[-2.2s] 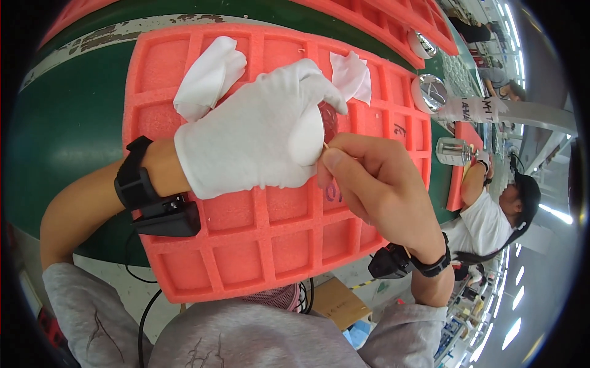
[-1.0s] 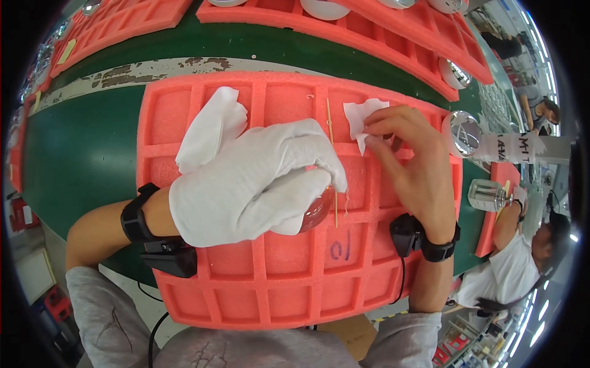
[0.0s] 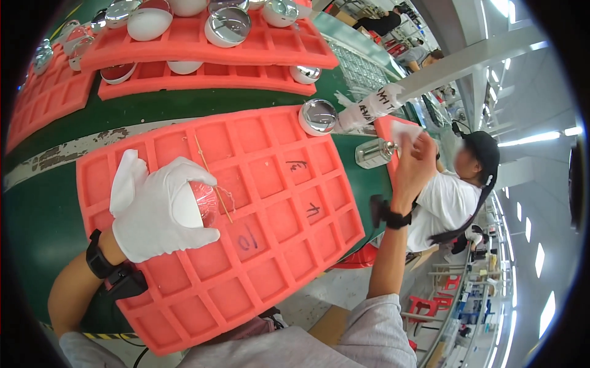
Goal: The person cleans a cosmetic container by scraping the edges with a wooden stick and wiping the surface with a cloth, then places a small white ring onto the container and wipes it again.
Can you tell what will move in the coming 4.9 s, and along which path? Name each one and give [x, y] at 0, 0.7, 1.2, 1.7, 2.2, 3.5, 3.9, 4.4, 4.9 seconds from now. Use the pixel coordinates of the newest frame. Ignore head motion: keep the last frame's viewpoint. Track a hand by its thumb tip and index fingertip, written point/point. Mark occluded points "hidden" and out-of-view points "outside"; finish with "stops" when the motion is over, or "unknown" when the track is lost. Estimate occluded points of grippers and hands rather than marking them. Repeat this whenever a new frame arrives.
round white and clear cosmetic container: [194, 204] [189, 200] [193, 200] [197, 206] hidden hidden [196, 190] [193, 193] [189, 197]
small white wiping cloth: [406, 134] [392, 145] [397, 148] [221, 205] [196, 203] [190, 213] [193, 224] [177, 193] [196, 227]
left hand: [207, 239]/[202, 190] [206, 232]/[200, 188] [211, 233]/[204, 185] [208, 233]/[205, 189] [210, 221]/[210, 190] [205, 217]/[206, 189] [205, 219]/[203, 182] [210, 230]/[211, 173] [206, 215]/[202, 141]
right hand: [398, 135]/[405, 131] [394, 151]/[396, 143] [399, 149]/[392, 145] [241, 232]/[232, 195] [219, 236]/[209, 185] [188, 245]/[194, 181] [203, 273]/[203, 216] [189, 229]/[189, 166] [217, 271]/[209, 216]

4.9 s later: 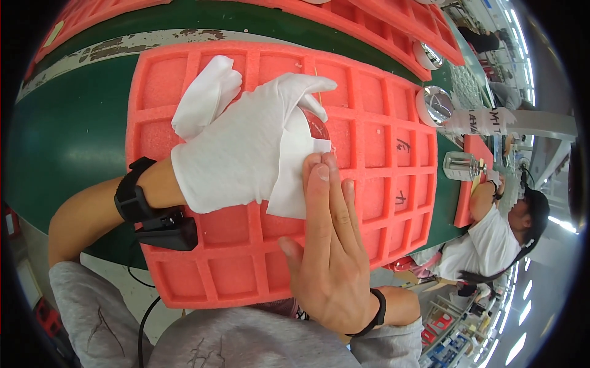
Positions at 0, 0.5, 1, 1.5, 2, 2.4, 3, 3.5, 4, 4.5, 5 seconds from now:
round white and clear cosmetic container: [302, 132] [306, 150] [304, 134] [297, 143] [298, 149] [296, 154] [304, 143] [303, 148] [306, 141] [301, 145] [296, 150]
small white wiping cloth: [295, 173] [293, 113] [354, 107] [326, 143] [314, 163] [307, 146] [308, 153] [344, 134] [338, 131] [316, 126] [312, 132]
left hand: [322, 164]/[340, 74] [320, 170]/[328, 71] [292, 184]/[323, 57] [301, 192]/[324, 76] [310, 186]/[338, 87] [312, 193]/[341, 94] [312, 191]/[337, 101] [303, 190]/[333, 90] [299, 192]/[340, 85] [300, 184]/[341, 86] [299, 185]/[339, 90]
right hand: [291, 234]/[324, 167] [282, 135]/[304, 74] [381, 87]/[354, 91] [349, 163]/[339, 129] [336, 173]/[337, 135] [337, 183]/[338, 148] [328, 188]/[327, 152] [368, 115]/[345, 113] [363, 124]/[351, 118] [340, 152]/[332, 136] [338, 154]/[330, 135]

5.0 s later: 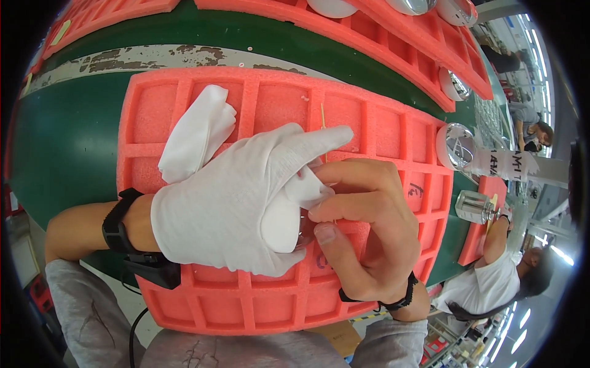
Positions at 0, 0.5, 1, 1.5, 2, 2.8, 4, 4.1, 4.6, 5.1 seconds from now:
round white and clear cosmetic container: [284, 219] [293, 205] [289, 208] [284, 208] [294, 209] [295, 211] [296, 229] [295, 227] [294, 233] [297, 229]
thin wooden stick: [325, 156] [325, 156] [364, 191] [425, 213] [374, 225] [316, 236] [311, 238] [312, 243] [307, 234] [310, 236]
small white wiping cloth: [309, 189] [348, 175] stops
left hand: [293, 237]/[346, 138] [289, 240]/[337, 160] [264, 90]/[334, 140] [304, 241]/[351, 162] [294, 249]/[344, 186] [285, 242]/[327, 184] [288, 233]/[325, 201] [289, 234]/[323, 201] [294, 232]/[324, 203] [285, 233]/[323, 203]
right hand: [335, 215]/[327, 199] [375, 171]/[380, 158] [361, 195]/[349, 166] [466, 251]/[434, 217] [401, 184]/[384, 171] [330, 245]/[327, 237] [321, 248]/[321, 259] [321, 249]/[322, 259] [320, 244]/[318, 257] [321, 244]/[316, 261]

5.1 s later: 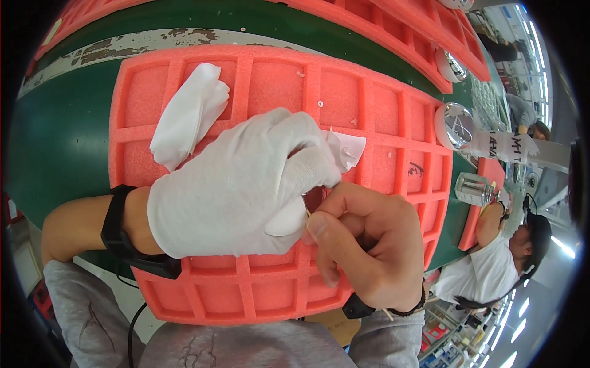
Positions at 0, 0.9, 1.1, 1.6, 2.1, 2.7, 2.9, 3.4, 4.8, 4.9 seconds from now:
round white and clear cosmetic container: [294, 208] [292, 200] [290, 193] [285, 191] [299, 193] [304, 190] [301, 192] [299, 194] [291, 187] [290, 186]
thin wooden stick: [309, 213] [308, 205] [328, 197] [410, 162] [434, 160] [411, 141] [412, 131] [352, 102] [367, 102] [373, 111]
left hand: [282, 213]/[321, 179] [284, 211]/[317, 175] [286, 212]/[317, 172] [296, 177]/[323, 160] [313, 225]/[361, 128] [309, 223]/[355, 134] [307, 232]/[349, 140] [301, 230]/[336, 124] [286, 226]/[346, 96] [286, 225]/[345, 99]
right hand: [320, 222]/[316, 240] [325, 210]/[319, 229] [368, 187]/[356, 201] [429, 148]/[424, 139] [415, 162]/[405, 155] [392, 148]/[370, 140] [384, 135]/[374, 128] [322, 130]/[323, 129] [326, 152]/[323, 147] [324, 152]/[321, 144]

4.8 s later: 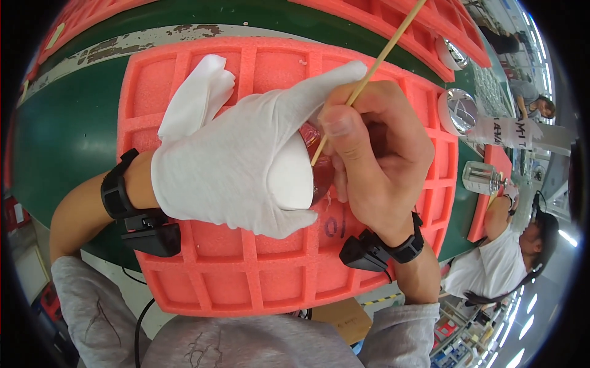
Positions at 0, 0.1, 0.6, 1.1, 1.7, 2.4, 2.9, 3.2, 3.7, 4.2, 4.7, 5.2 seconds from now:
thin wooden stick: [366, 79] [373, 87] [374, 84] [359, 94] [364, 94] [349, 81] [369, 87] [341, 92] [345, 99] [366, 94] [434, 82] [398, 76]
left hand: [293, 210]/[347, 79] [293, 210]/[347, 82] [297, 219]/[352, 82] [305, 219]/[336, 103] [300, 223]/[337, 93] [294, 217]/[319, 90] [287, 217]/[321, 82] [290, 216]/[318, 93] [290, 216]/[323, 95] [284, 224]/[334, 90] [281, 229]/[346, 136] [300, 209]/[332, 160]
right hand: [329, 129]/[326, 124] [328, 129]/[324, 121] [319, 138]/[322, 131] [316, 149]/[321, 144] [320, 141]/[318, 134] [326, 118]/[322, 111] [337, 119]/[326, 115] [325, 119]/[317, 112] [317, 141]/[314, 132] [368, 100]/[341, 111] [428, 70]/[404, 70] [378, 78]/[365, 93]

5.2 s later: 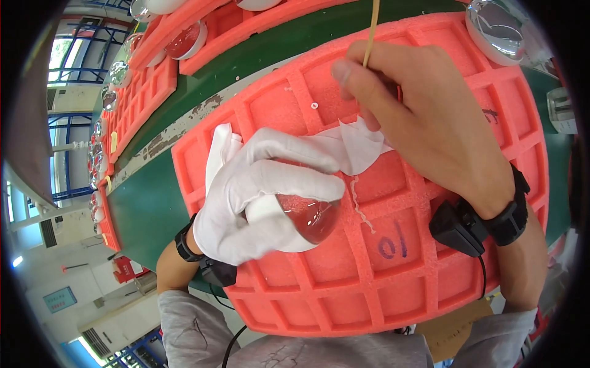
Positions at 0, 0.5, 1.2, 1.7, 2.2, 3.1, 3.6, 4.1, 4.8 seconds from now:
round white and clear cosmetic container: [295, 213] [296, 210] [305, 215] [312, 213] [316, 207] [294, 193] [298, 198] [326, 195] hidden
thin wooden stick: [371, 41] [380, 50] [319, 87] [314, 96] [347, 121] [384, 112] hidden hidden hidden
left hand: [295, 250]/[332, 187] [325, 250]/[326, 160] [334, 248]/[327, 142] [329, 249]/[327, 130] [332, 239]/[329, 124] [315, 238]/[330, 175] [322, 215]/[325, 169] [309, 237]/[319, 211] [214, 216]/[218, 181]
right hand: [343, 64]/[355, 85] [355, 33]/[323, 84] [283, 132]/[300, 182] [283, 146]/[301, 187] [296, 175]/[302, 183] [382, 129]/[364, 111] unknown

